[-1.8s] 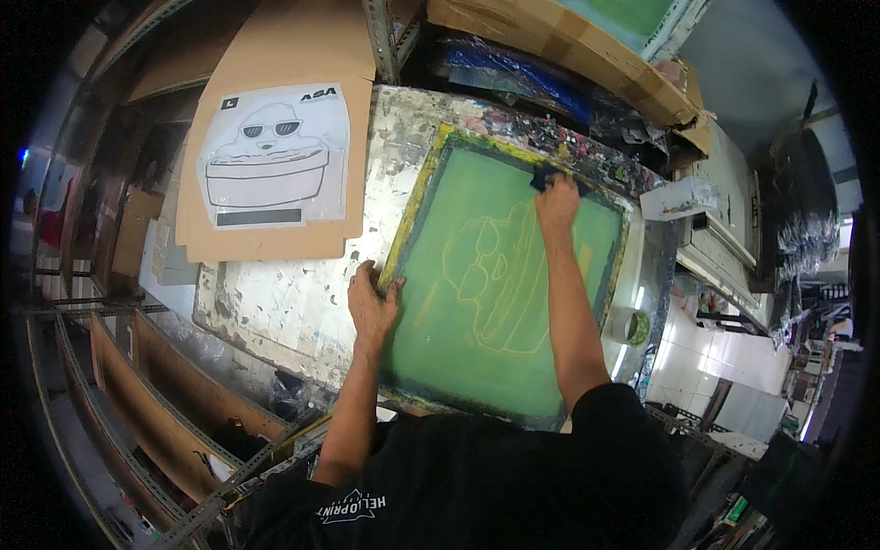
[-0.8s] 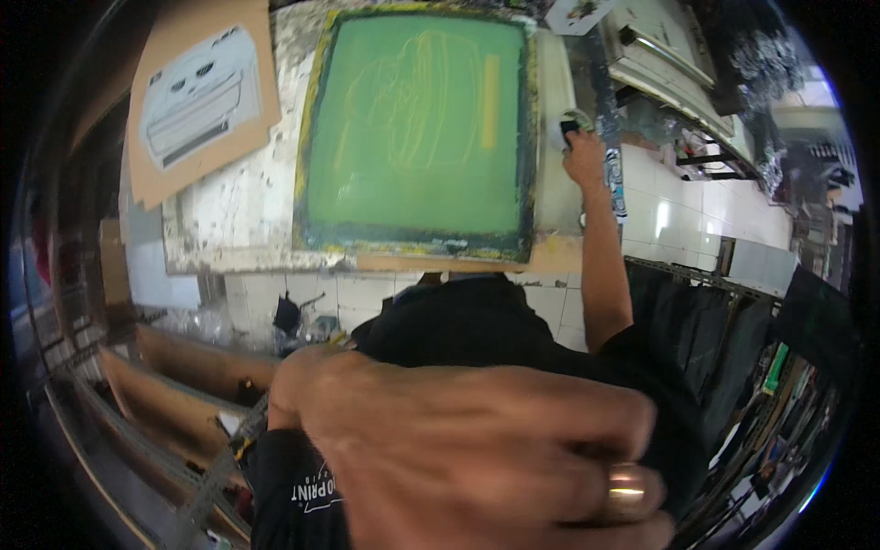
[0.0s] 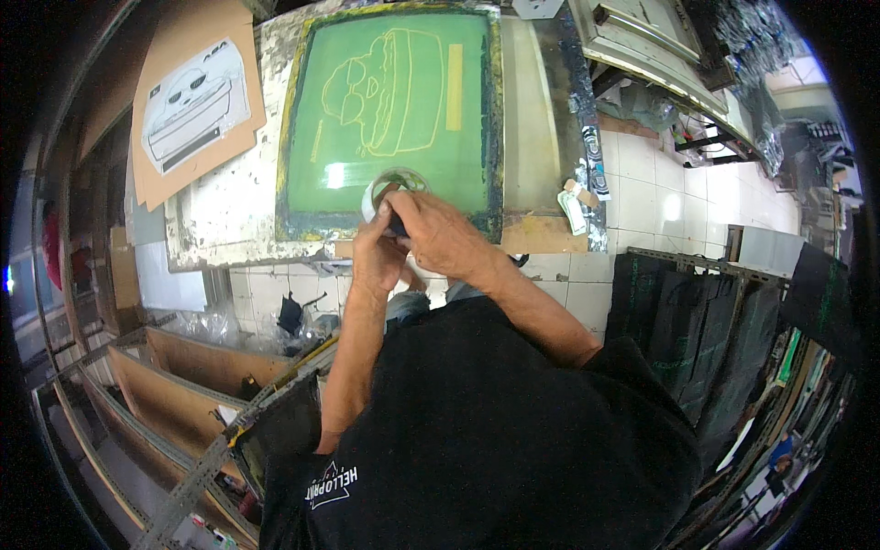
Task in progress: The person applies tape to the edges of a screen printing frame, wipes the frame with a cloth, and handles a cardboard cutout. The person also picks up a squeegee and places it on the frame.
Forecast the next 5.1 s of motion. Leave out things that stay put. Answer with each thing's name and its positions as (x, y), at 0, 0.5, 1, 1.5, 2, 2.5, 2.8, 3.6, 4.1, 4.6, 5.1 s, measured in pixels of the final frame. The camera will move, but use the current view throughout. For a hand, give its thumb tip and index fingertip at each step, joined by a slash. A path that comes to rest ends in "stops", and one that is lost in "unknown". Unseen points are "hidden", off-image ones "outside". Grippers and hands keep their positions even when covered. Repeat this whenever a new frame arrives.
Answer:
green screen printing frame: (393, 117) (393, 117) (393, 117) (393, 117) (393, 117) (393, 117) (393, 117) (410, 116) (394, 120) (356, 55) (354, 38)
dark blue cloth: (397, 223) (325, 254) (248, 292) (268, 302) (262, 314) (254, 273) (247, 243) (216, 237) stops
roll of clear tape: (393, 195) (310, 235) (236, 278) (249, 296) (248, 307) (239, 268) (238, 244) (219, 243) stops
small brown cardboard piece: (582, 194) (576, 189) hidden hidden hidden (244, 215) stops
small white and green card: (572, 213) (570, 206) (569, 192) (583, 200) (398, 136) (291, 173) (245, 194) stops
left hand: (382, 206)/(396, 191) (306, 253)/(319, 224) (235, 293)/(240, 269) (253, 307)/(255, 287) (247, 317)/(248, 303) (239, 275)/(242, 267) (227, 245)/(230, 248) (223, 236)/(204, 236) (275, 241)/(258, 236) (117, 199)/(114, 162) (214, 97)/(200, 113)
right hand: (404, 245)/(391, 203) (568, 219)/(587, 188) (574, 199)/(593, 178) (575, 197)/(592, 183) (402, 143)/(397, 119) (250, 200)/(234, 168) (341, 229)/(327, 195) (487, 250)/(526, 209) (511, 259)/(544, 219) (718, 97)/(721, 65) (526, 8)/outside

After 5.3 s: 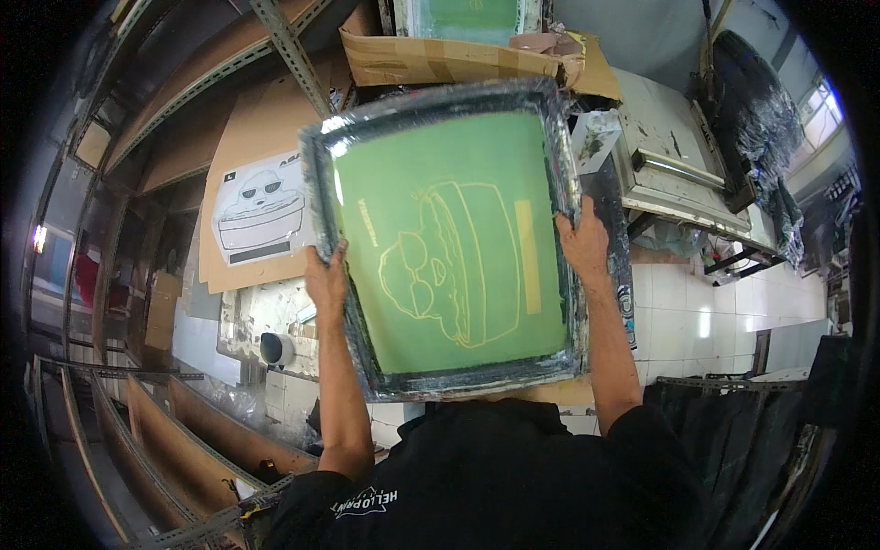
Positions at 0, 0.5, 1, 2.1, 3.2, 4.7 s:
green screen printing frame: (451, 245) (479, 277) (478, 283) (477, 284) (486, 272) (503, 250)
stained white plastic container: (594, 139) (594, 139) (594, 139) (593, 137) (613, 136) (613, 136)
left hand: (344, 243)/(323, 251) (394, 254)/(376, 265) (365, 297)/(359, 289) (361, 302)/(358, 299) (396, 324)/(385, 307) (435, 361)/(389, 329)
right hand: (562, 216)/(579, 198) (566, 251)/(583, 243) (535, 213)/(550, 200) (559, 143)/(598, 143) (572, 262)/(589, 240) (581, 222)/(602, 208)

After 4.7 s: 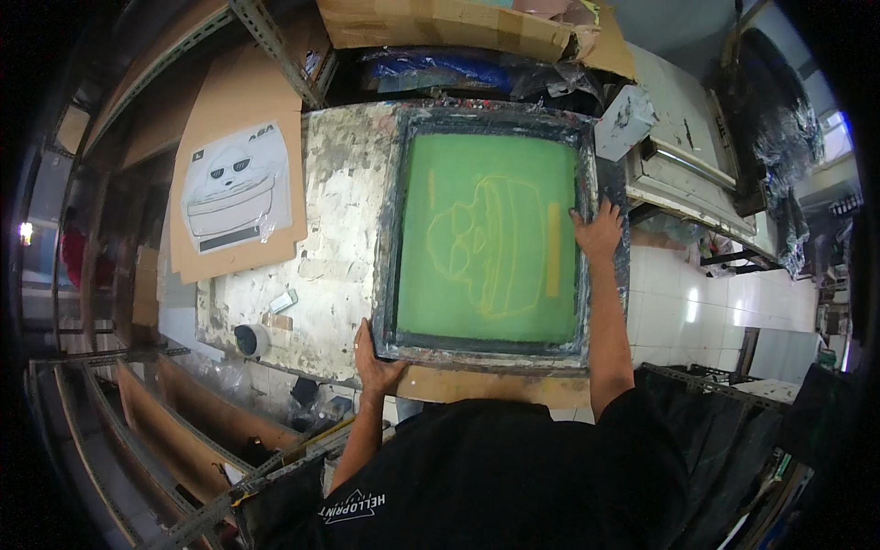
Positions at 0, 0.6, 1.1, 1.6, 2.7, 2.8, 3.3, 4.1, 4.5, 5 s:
right hand: (578, 212)/(603, 199) (530, 114)/(552, 113) (539, 114)/(553, 110) (537, 113)/(547, 102) (543, 84)/(550, 91) (547, 90)/(559, 86) (540, 105)/(563, 88) (542, 112)/(562, 95) (534, 121)/(554, 96) (540, 126)/(553, 94)

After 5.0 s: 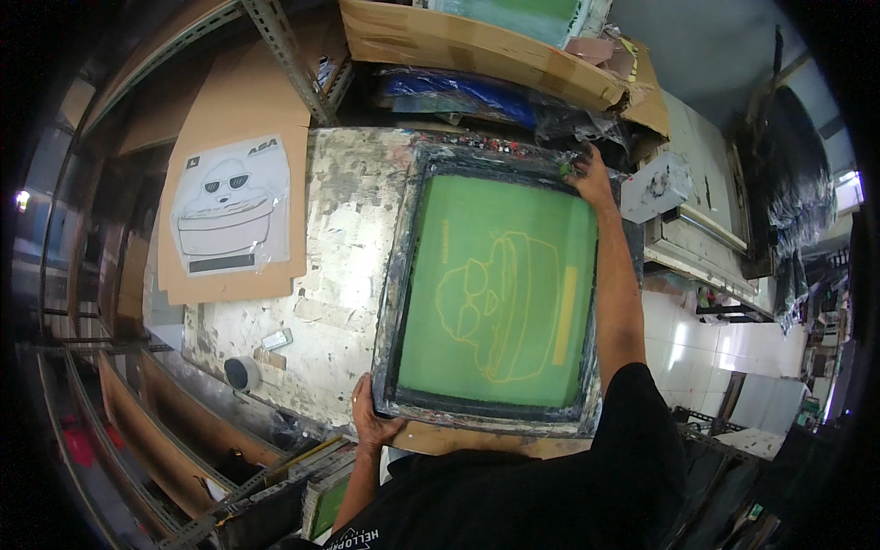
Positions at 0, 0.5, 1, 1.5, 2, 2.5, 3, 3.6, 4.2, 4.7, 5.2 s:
right hand: (564, 174)/(582, 141) (470, 105)/(472, 109) (479, 96)/(488, 102) (480, 98)/(495, 105) (467, 138)/(486, 113) (475, 152)/(490, 121) (480, 147)/(493, 112) (481, 138)/(490, 123) (475, 136)/(472, 129) (471, 128)/(483, 130) (482, 138)/(480, 127)

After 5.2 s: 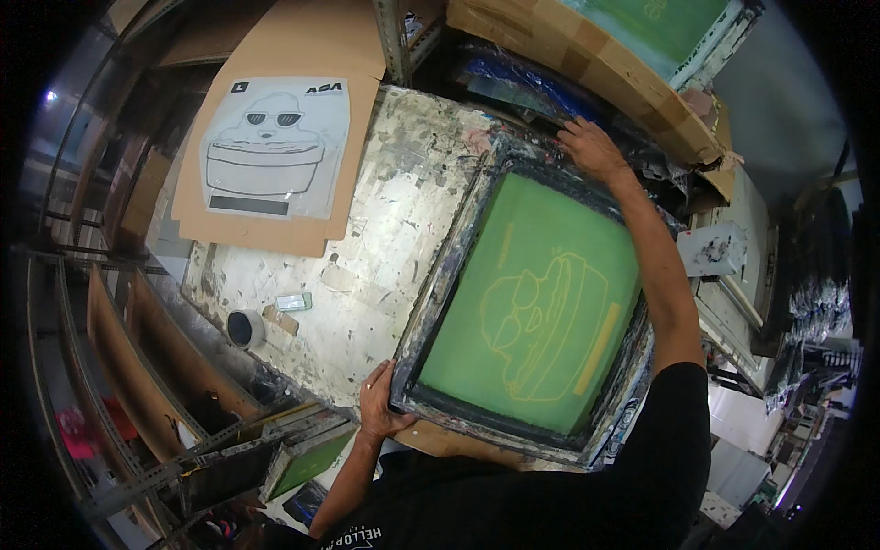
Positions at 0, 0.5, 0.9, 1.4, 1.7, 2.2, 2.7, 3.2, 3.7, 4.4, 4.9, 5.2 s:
right hand: (565, 148)/(565, 136) (556, 142)/(566, 153) (679, 180)/(682, 184) (638, 189)/(649, 179) (646, 185)/(647, 190) (639, 191)/(651, 193) (647, 203)/(646, 181) (644, 201)/(646, 186) (652, 203)/(644, 191) (646, 201)/(648, 188) (647, 194)/(646, 182) (650, 198)/(648, 179)

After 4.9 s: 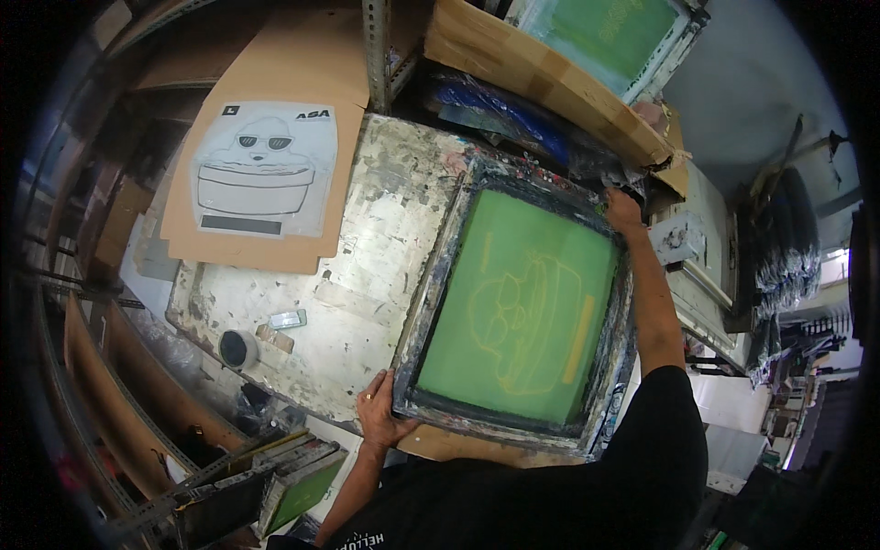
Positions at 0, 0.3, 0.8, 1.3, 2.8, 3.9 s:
green screen printing frame: (517, 305) (516, 305) (519, 305) (509, 307) (501, 309) (506, 331)
right hand: (609, 199)/(606, 189) (611, 203)/(608, 186) (607, 200)/(610, 187) (524, 159)/(528, 154) (586, 180)/(596, 179) (559, 324)/(562, 298)

